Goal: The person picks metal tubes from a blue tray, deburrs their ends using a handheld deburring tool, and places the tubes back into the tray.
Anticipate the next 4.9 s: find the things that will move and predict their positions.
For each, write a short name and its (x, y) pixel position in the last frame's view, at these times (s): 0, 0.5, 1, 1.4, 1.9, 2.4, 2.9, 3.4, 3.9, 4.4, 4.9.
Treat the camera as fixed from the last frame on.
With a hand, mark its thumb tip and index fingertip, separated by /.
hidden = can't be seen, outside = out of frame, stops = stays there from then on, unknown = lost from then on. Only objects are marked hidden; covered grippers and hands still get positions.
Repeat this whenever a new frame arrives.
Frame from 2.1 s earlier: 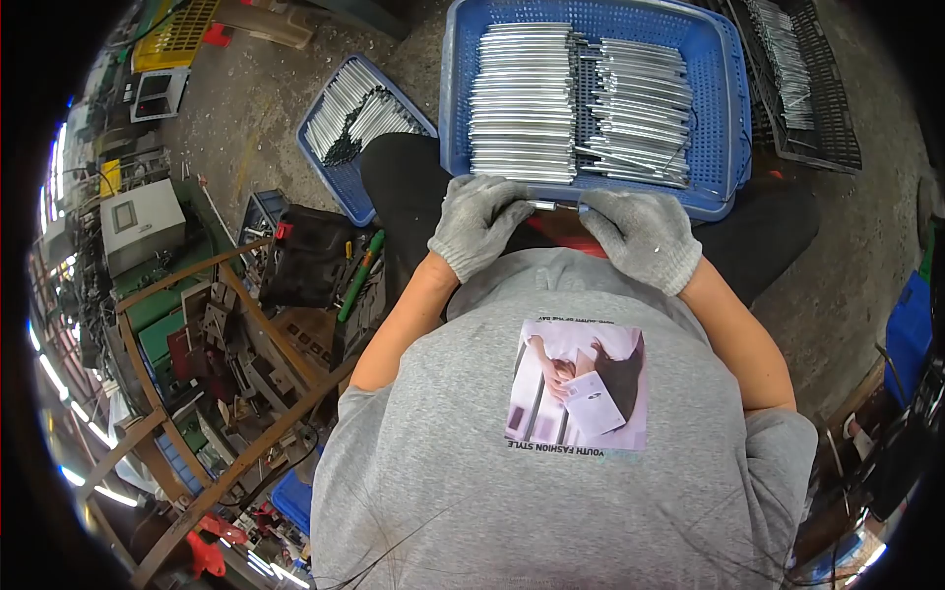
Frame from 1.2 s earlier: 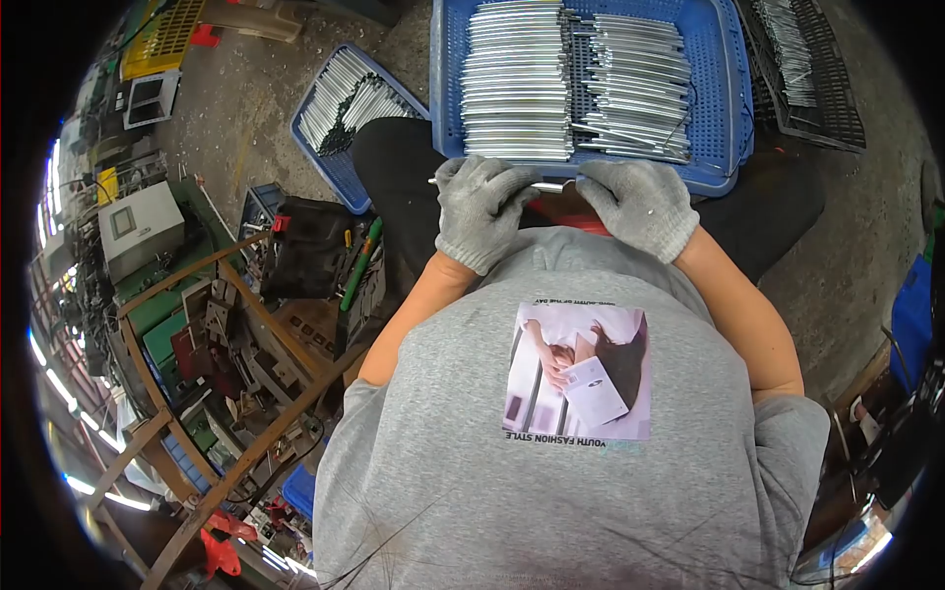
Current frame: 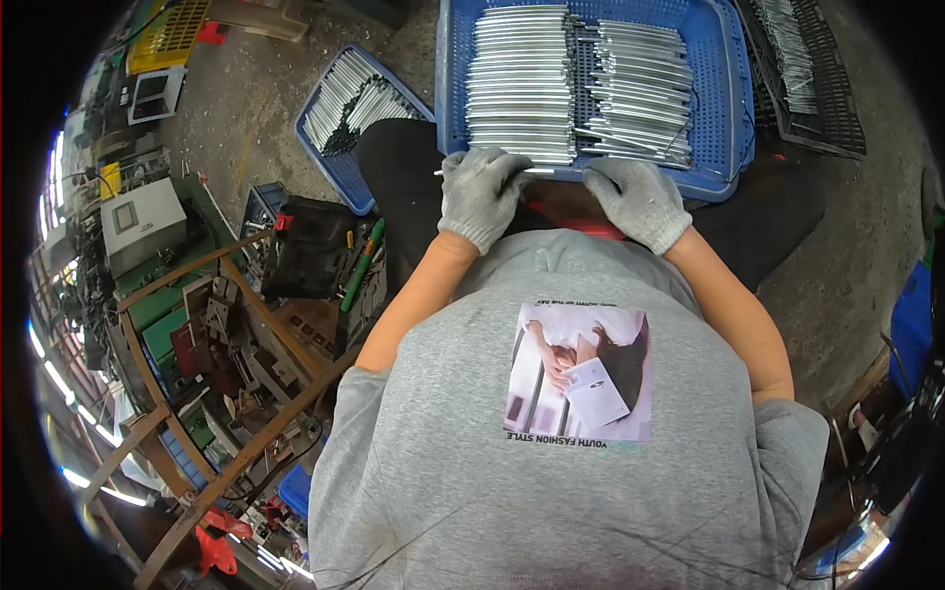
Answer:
blue-handled deburring tool: (588, 173) (606, 179) (597, 180) (594, 182) (586, 192) (580, 200) (609, 177) (603, 178) (592, 183) (591, 180) (588, 189)
bunch of metal tubes: (495, 173) (512, 166) (514, 174) (516, 184) (515, 190) (516, 191) (517, 160) (523, 162) (520, 176) stops
left hand: (525, 178)/(525, 163) (526, 170)/(540, 156) (529, 174)/(550, 161) (540, 187)/(553, 175) (539, 194)/(551, 179) (543, 194)/(550, 178) (533, 163)/(545, 149) (527, 166)/(545, 154) (530, 185)/(551, 168) stops
right hand: (588, 174)/(591, 179) (608, 180)/(611, 184) (598, 187)/(603, 183) (593, 190)/(598, 184) (591, 195)/(594, 193) (584, 204)/(589, 203) (609, 181)/(614, 183) (604, 183)/(609, 188) (592, 191)/(596, 185) (594, 183)/(596, 183) (590, 192)/(593, 193)

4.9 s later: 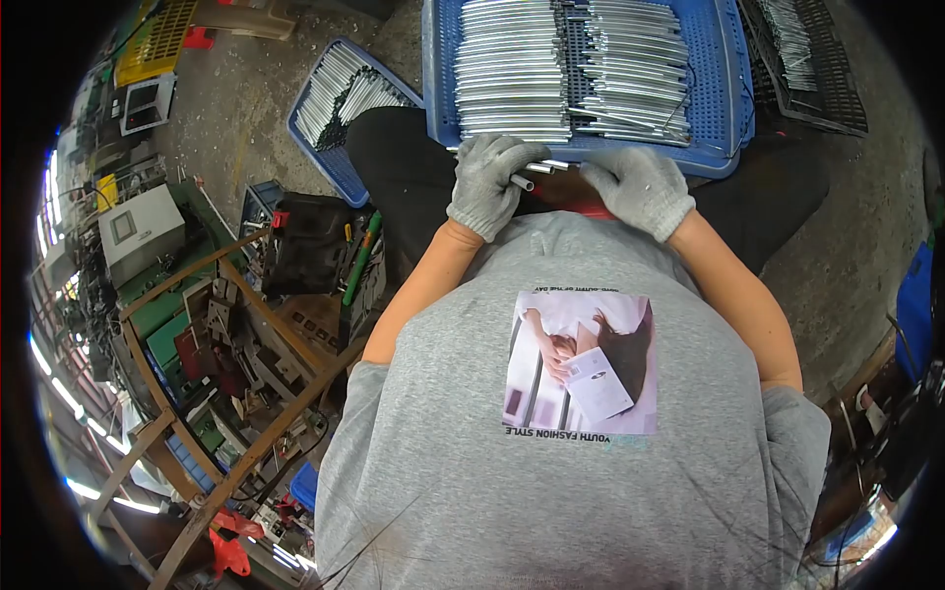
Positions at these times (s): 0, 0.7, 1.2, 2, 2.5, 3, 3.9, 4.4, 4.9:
blue-handled deburring tool: (583, 168) (602, 151) (597, 152) (584, 153) (581, 157) (571, 169) (587, 156) (587, 153) (585, 148)
bunch of metal tubes: (512, 164) (521, 134) (516, 139) (513, 154) (512, 159) (509, 162) (516, 121) (515, 122) (503, 129)
left hand: (526, 170)/(544, 152) (531, 134)/(533, 127) (527, 143)/(533, 134) (512, 164)/(538, 143) (514, 164)/(537, 147) (509, 166)/(535, 148) (527, 127)/(525, 111) (519, 128)/(519, 113) (512, 128)/(520, 117)
right hand: (586, 171)/(589, 172) (600, 154)/(606, 155) (594, 158)/(600, 156) (584, 161)/(589, 153) (583, 160)/(585, 156) (575, 177)/(581, 180) (586, 158)/(591, 162) (586, 159)/(591, 157) (587, 154)/(593, 154)

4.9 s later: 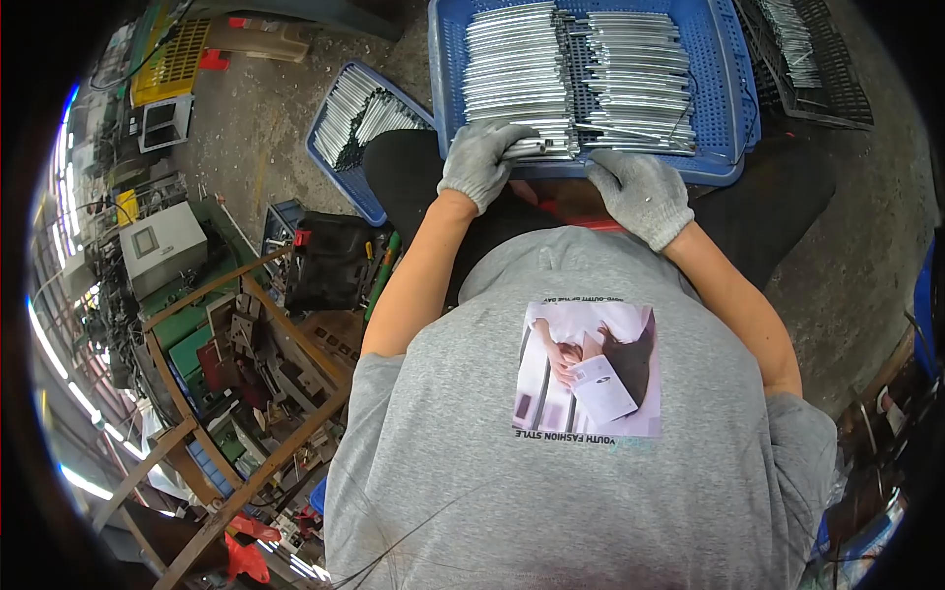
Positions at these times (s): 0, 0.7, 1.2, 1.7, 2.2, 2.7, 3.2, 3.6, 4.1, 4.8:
blue-handled deburring tool: (589, 164) (581, 168) (577, 183) (572, 190) (600, 172) (594, 170) (584, 173) (580, 181) stops
bunch of metal tubes: (511, 149) (515, 179) (514, 191) (512, 191) (525, 145) (515, 159) (511, 173) (511, 182) stops
left hand: (519, 147)/(526, 136) (537, 184)/(546, 166) (534, 186)/(545, 169) (531, 191)/(539, 168) (535, 150)/(531, 141) (521, 166)/(531, 151) (524, 173)/(538, 161) (529, 180)/(539, 165) (533, 189)/(536, 170) (523, 183)/(536, 167)
right hand: (591, 170)/(598, 169) (581, 180)/(587, 174) (578, 185)/(582, 185) (575, 193)/(579, 195) (600, 174)/(606, 176) (592, 176)/(598, 173) (583, 181)/(588, 172) (583, 190)/(585, 182) (583, 178)/(585, 178) (583, 180)/(582, 186)

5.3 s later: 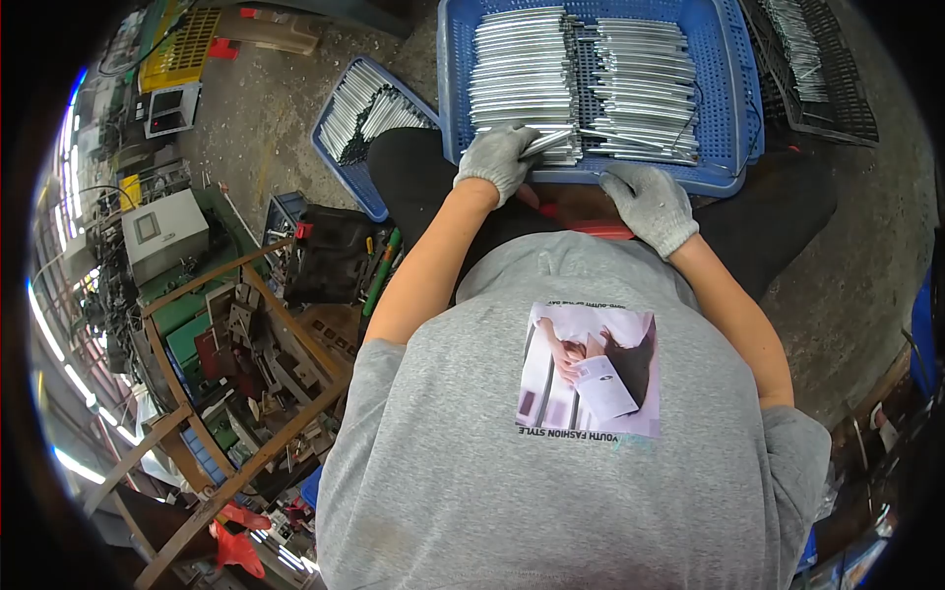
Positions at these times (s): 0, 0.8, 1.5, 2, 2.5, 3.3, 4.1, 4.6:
blue-handled deburring tool: (604, 176) (488, 193) (430, 251) (431, 244) (433, 232) (441, 251) (521, 193) (692, 237)
bunch of metal tubes: (527, 147) (416, 209) (391, 274) (397, 280) (395, 277) (400, 278) (388, 210) (638, 80)
left hand: (537, 153)/(533, 141) (433, 208)/(427, 193) (400, 269)/(395, 255) (406, 275)/(397, 257) (402, 269)/(398, 257) (406, 272)/(403, 259) (400, 207)/(400, 200) (644, 91)/(637, 79)
right hand: (603, 177)/(606, 174) (484, 200)/(495, 195) (425, 256)/(441, 251) (428, 253)/(442, 248) (429, 239)/(439, 234) (437, 252)/(450, 247) (517, 199)/(519, 193) (686, 241)/(685, 227)

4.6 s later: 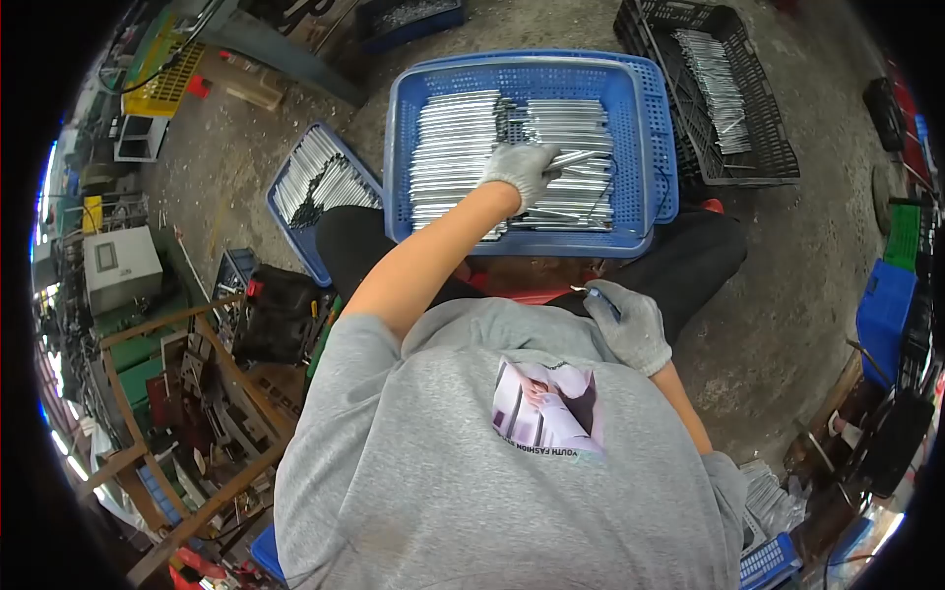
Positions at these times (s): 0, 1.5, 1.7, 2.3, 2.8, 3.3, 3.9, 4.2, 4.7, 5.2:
blue-handled deburring tool: (596, 295) (660, 203) (655, 216) (762, 395) (743, 463) (760, 527) (813, 542) (827, 554) (844, 518) (758, 186)
thin-framed eyeglasses: (605, 199) (624, 193) (613, 195) (547, 371) (513, 560) hidden hidden hidden hidden hidden
left hand: (558, 170)/(553, 160) (598, 186)/(590, 169) (613, 190)/(612, 186) (373, 303)/(390, 299) (283, 435)/(298, 421) (264, 489)/(269, 481) (262, 519)/(254, 513) (264, 522)/(253, 523) (195, 544)/(169, 545) (544, 218)/(551, 207)
right hand: (590, 299)/(591, 287) (650, 204)/(652, 210) (639, 210)/(644, 206) (719, 373)/(709, 371) (714, 471)/(712, 467) (728, 556)/(736, 564) outside (746, 575)/(773, 583) (829, 401)/(877, 357) (765, 142)/(761, 134)

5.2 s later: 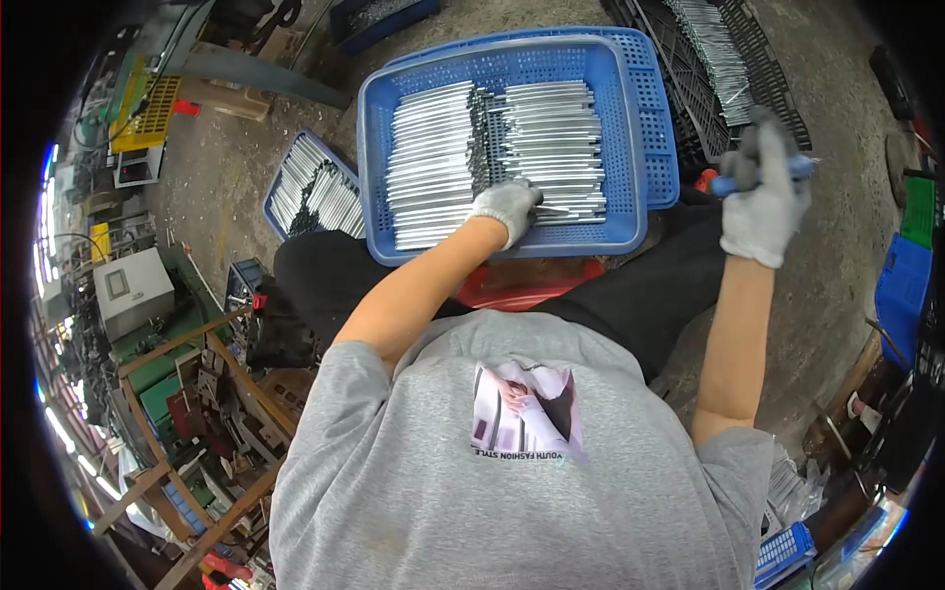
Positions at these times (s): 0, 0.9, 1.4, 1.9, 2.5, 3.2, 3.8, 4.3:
blue-handled deburring tool: (760, 176) (707, 138) (655, 197) (616, 238) (582, 265) (570, 271) (560, 239) (564, 237)
single metal tube: hidden (555, 132) (604, 186) (565, 231) (531, 257) (525, 255) (518, 236) (520, 236)
left hand: (529, 214)/(537, 202) (573, 152)/(566, 142) (603, 193)/(613, 192) (556, 242)/(571, 233) (535, 281)/(534, 263) (512, 265)/(525, 273) (518, 252)/(513, 241) (518, 253)/(521, 245)
right hand: (767, 122)/(762, 112) (686, 103)/(678, 105) (615, 182)/(604, 167) (561, 225)/(558, 210) (526, 253)/(521, 236) (520, 254)/(513, 239) (514, 230)/(508, 218) (515, 225)/(515, 216)

